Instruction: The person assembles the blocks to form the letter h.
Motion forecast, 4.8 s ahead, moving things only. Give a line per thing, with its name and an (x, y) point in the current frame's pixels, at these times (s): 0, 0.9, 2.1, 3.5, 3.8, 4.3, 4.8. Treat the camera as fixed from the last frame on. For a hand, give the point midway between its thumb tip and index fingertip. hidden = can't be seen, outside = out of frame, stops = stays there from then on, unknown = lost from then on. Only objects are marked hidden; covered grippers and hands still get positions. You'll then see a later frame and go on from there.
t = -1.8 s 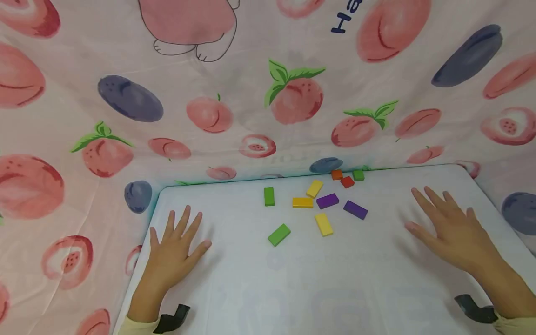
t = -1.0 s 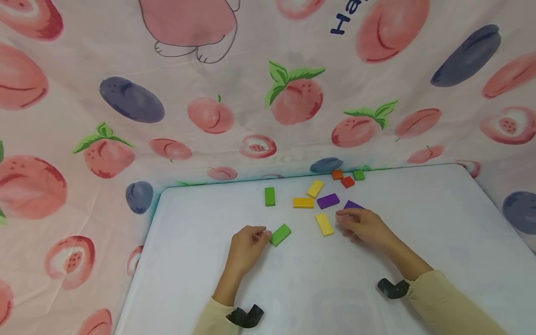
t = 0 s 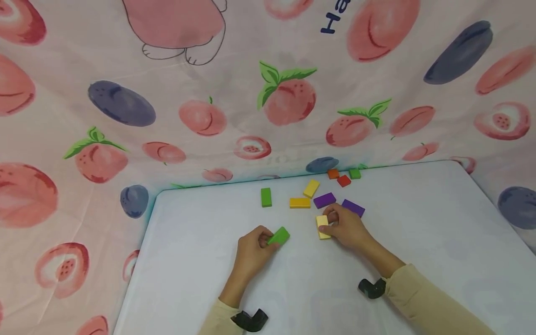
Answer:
green rectangular block: (279, 237) (278, 268) (277, 262) stops
light yellow rectangular block: (323, 227) (285, 233) (277, 235) stops
left hand: (278, 241) (277, 259) (277, 263) stops
right hand: (323, 222) (286, 226) (280, 231) stops

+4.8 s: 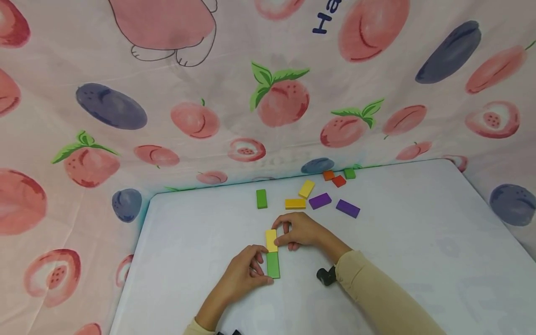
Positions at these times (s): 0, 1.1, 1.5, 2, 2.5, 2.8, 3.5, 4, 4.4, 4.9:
green rectangular block: (261, 199) (261, 199) (261, 199) (261, 199) (261, 199) (261, 199) (261, 199) (262, 199) (268, 208) (271, 216)
golden yellow rectangular block: (296, 204) (296, 204) (296, 204) (296, 204) (296, 204) (296, 204) hidden hidden (291, 193) (293, 195)
right hand: (275, 237) (274, 236) (274, 236) (274, 236) (274, 232) (275, 228) (269, 196) (265, 196) (270, 206) (273, 214)

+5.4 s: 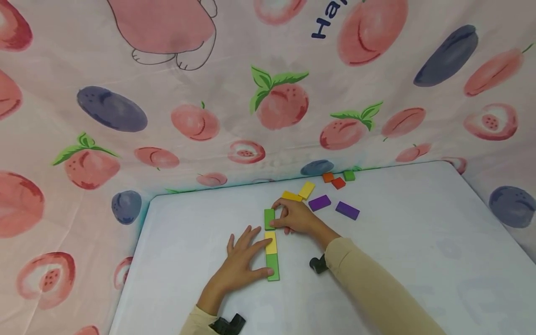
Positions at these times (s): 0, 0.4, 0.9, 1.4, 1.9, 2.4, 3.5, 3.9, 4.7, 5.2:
right hand: (272, 217) (271, 218) (271, 219) (272, 219) (272, 220) (272, 219) (278, 212) (323, 203) (347, 209) (342, 209)

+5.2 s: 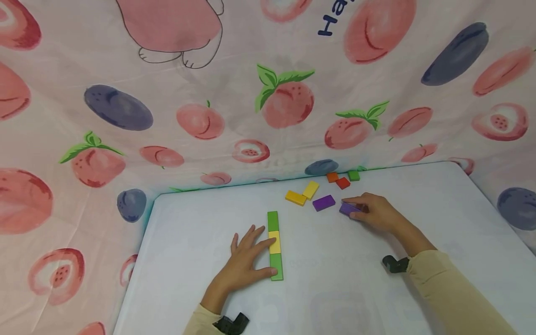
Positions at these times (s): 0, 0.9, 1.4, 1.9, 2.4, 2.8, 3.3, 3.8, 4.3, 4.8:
purple rectangular block: (350, 210) (324, 214) (299, 202) (281, 197) (275, 198) (275, 200) stops
right hand: (347, 209) (323, 209) (300, 200) (284, 194) (277, 194) (277, 195) stops

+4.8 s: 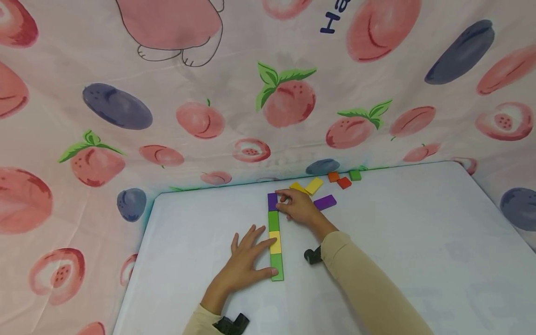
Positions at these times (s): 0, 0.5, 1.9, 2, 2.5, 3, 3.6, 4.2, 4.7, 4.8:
right hand: (277, 199) (276, 199) (276, 199) (276, 200) (276, 199) (276, 199) (296, 193) (325, 195) (329, 195) (330, 196)

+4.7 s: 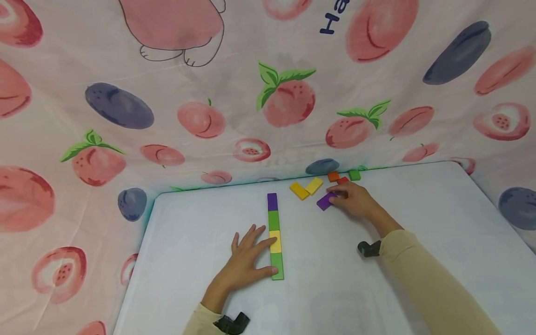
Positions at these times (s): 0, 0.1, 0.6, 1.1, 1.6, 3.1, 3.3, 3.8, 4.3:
purple rectangular block: (327, 201) (327, 201) (328, 202) (330, 200) (329, 203) (326, 215) (325, 220) (324, 232) (321, 244)
right hand: (329, 195) (330, 196) (332, 198) (332, 201) (330, 203) (325, 210) (325, 214) (322, 227) (321, 241)

